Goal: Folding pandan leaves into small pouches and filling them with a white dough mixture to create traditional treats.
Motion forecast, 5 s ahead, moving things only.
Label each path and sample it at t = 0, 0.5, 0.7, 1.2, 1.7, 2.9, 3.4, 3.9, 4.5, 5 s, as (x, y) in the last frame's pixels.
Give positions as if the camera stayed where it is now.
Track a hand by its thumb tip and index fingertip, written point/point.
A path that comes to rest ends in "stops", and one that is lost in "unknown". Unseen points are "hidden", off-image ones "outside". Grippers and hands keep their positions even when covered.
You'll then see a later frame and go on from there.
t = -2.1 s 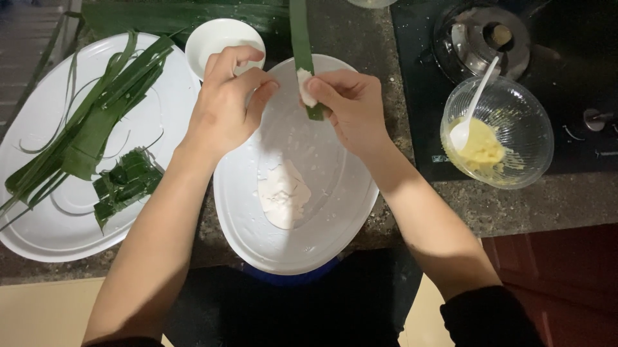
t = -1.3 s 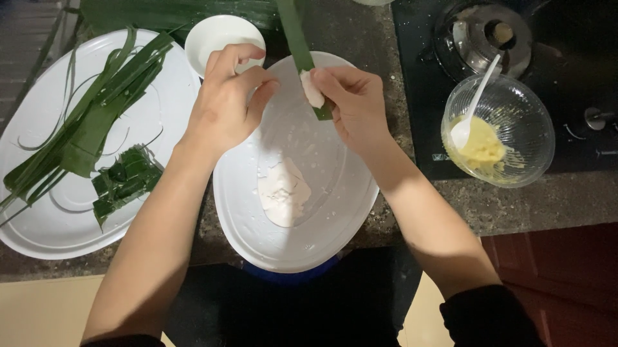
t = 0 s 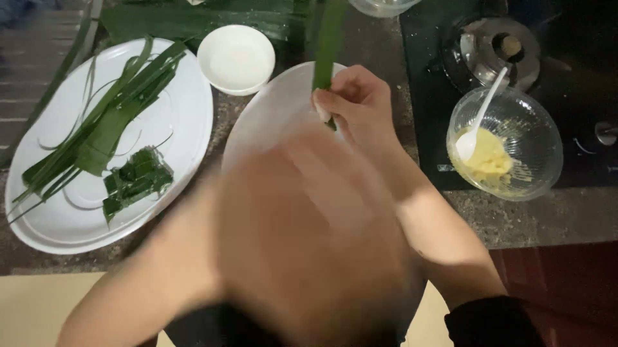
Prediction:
green leaf strip with white dough: (324, 71) (315, 67) (316, 65) (336, 60) (352, 51) (328, 64) (331, 66) stops
white plastic spoon: (479, 118) (479, 118) (479, 118) (479, 118) (489, 123) (481, 105) (493, 110) (488, 108) stops
left hand: (306, 126)/(319, 107) (359, 113)/(378, 83) (366, 85)/(379, 58) (561, 178)/(552, 138) (530, 94)/(568, 70) (508, 63)/(506, 56) (520, 72)/(520, 67) (517, 67)/(514, 59) (517, 64)/(514, 55) (521, 66)/(520, 58)
right hand: (318, 95)/(330, 93) (316, 93)/(314, 80) (318, 93)/(317, 76) (330, 83)/(329, 63) (352, 75)/(350, 72) (332, 93)/(319, 79) (334, 96)/(320, 84) (334, 99)/(322, 82) (330, 102)/(331, 78) (333, 100)/(335, 76)

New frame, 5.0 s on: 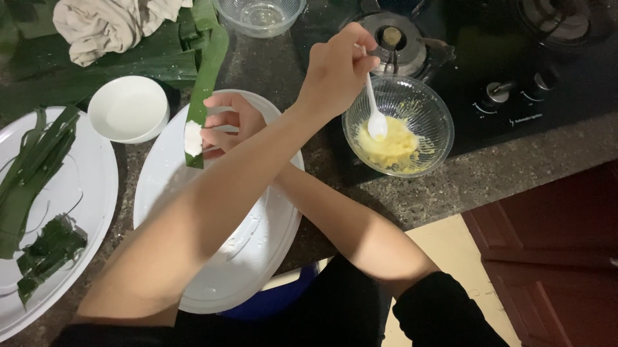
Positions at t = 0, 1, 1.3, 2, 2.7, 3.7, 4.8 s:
green leaf strip with white dough: (200, 101) (196, 111) (189, 115) (190, 113) (191, 111) (192, 111) (197, 95)
white plastic spoon: (371, 97) (130, 80) (113, 112) (112, 114) (112, 114) (115, 108) (370, 157)
left hand: (373, 57)/(369, 50) (47, 24)/(64, 67) (42, 74)/(26, 69) (49, 73)/(36, 75) (46, 76)/(33, 73) (46, 73)/(35, 65) (271, 131)/(272, 106)
right hand: (206, 129)/(208, 106) (197, 127)/(205, 100) (192, 132)/(199, 104) (190, 134)/(198, 105) (192, 133)/(200, 103) (193, 131)/(200, 105) (196, 130)/(212, 86)

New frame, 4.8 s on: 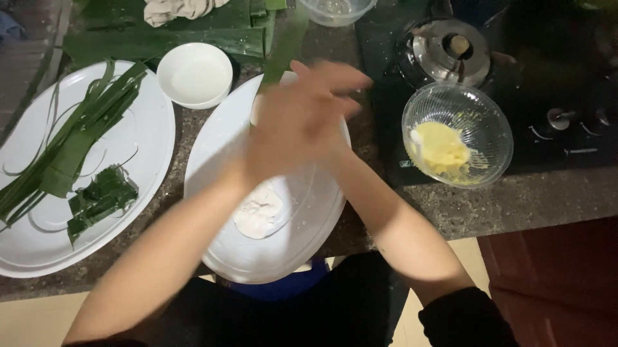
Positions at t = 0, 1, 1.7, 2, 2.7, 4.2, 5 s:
green leaf strip with white dough: (275, 69) (267, 83) (242, 89) (240, 89) (236, 93) (223, 109) (230, 105)
left hand: (354, 116)/(363, 91) (224, 115)/(226, 95) (227, 126)/(230, 83) (228, 127)/(229, 84) (234, 128)/(231, 103) (238, 123)/(232, 121) (238, 119)/(234, 120)
right hand: (270, 104)/(287, 64) (269, 97)/(269, 75) (245, 116)/(237, 97) (248, 104)/(233, 99) (248, 112)/(235, 110) (248, 116)/(241, 118) (254, 113)/(246, 115)

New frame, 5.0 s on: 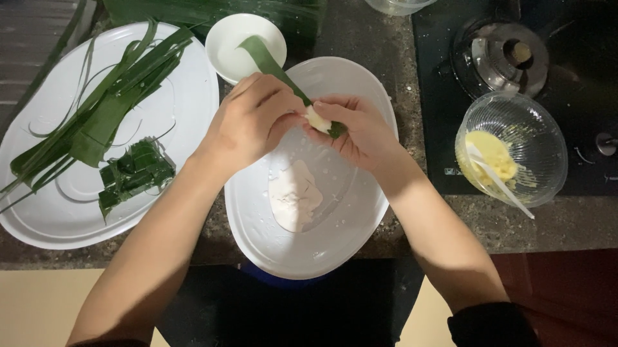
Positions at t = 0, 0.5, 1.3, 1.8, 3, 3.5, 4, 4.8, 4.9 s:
green leaf strip with white dough: (295, 93) (312, 81) (316, 83) (317, 84) (316, 86) (315, 88) (316, 90) stops
left hand: (306, 109)/(302, 110) (299, 113)/(298, 114) (299, 158)/(299, 159) (297, 151)/(304, 146) (296, 151)/(304, 150) (282, 98)/(295, 90) (300, 137)/(303, 99) (317, 138)/(309, 133) (314, 126)/(309, 131)
right hand: (317, 104)/(305, 104) (329, 94)/(322, 86) (327, 102)/(326, 86) (325, 99)/(326, 83) (324, 95)/(324, 84) (321, 99)/(321, 87) (320, 99)/(317, 75) (326, 97)/(325, 75) (325, 99)/(322, 74)

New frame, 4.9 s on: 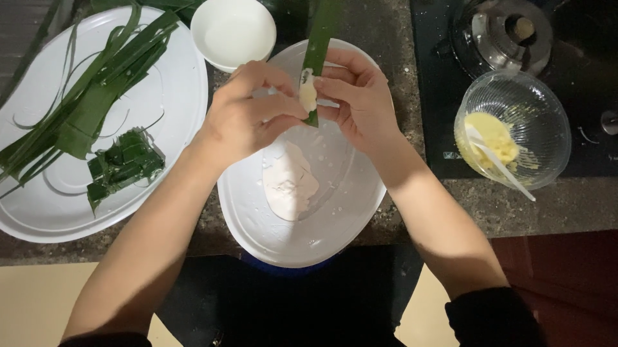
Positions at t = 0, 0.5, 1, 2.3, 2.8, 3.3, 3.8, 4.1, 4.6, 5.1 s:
green leaf strip with white dough: (312, 69) (303, 64) (311, 69) (291, 69) (301, 118) (309, 104) (301, 120) (294, 114) (287, 91) (289, 88)
left hand: (307, 110)/(301, 116) (295, 101)/(296, 101) (297, 102)/(296, 110) (288, 84)/(270, 81) (274, 83)/(287, 79) (285, 90)/(265, 89) (287, 97)/(299, 87) (278, 88)/(289, 86) (274, 75)/(271, 62) (276, 78)/(272, 64)
right hand: (318, 81)/(315, 55) (321, 80)/(307, 53) (321, 78)/(309, 68) (297, 105)/(294, 103) (302, 106)/(292, 91) (292, 113)/(292, 101) (295, 107)/(289, 98) (303, 100)/(291, 88) (294, 109)/(292, 84) (295, 98)/(307, 98)

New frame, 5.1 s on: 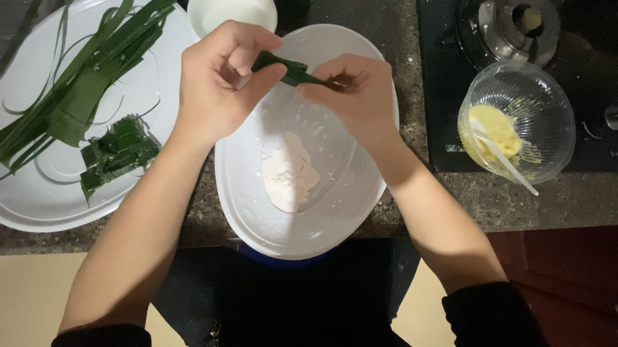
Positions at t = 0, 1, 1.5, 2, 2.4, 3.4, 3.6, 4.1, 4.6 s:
green leaf strip with white dough: (293, 73) (300, 74) (297, 92) (298, 81) (297, 81) (297, 71) (300, 74) (301, 80) (305, 83)
left hand: (279, 63)/(275, 47) (283, 67)/(264, 67) (285, 83)/(285, 78) (283, 81)/(281, 78) (283, 80)/(278, 81) (283, 69)/(261, 73) (285, 70)/(280, 69) (285, 76)/(281, 72) (289, 76)/(290, 78)
right hand: (299, 85)/(311, 85) (311, 79)/(330, 87) (309, 102)/(326, 92) (309, 83)/(344, 63) (311, 79)/(324, 76) (307, 81)/(313, 77) (310, 82)/(315, 79) (306, 89)/(302, 82) (307, 90)/(310, 86)

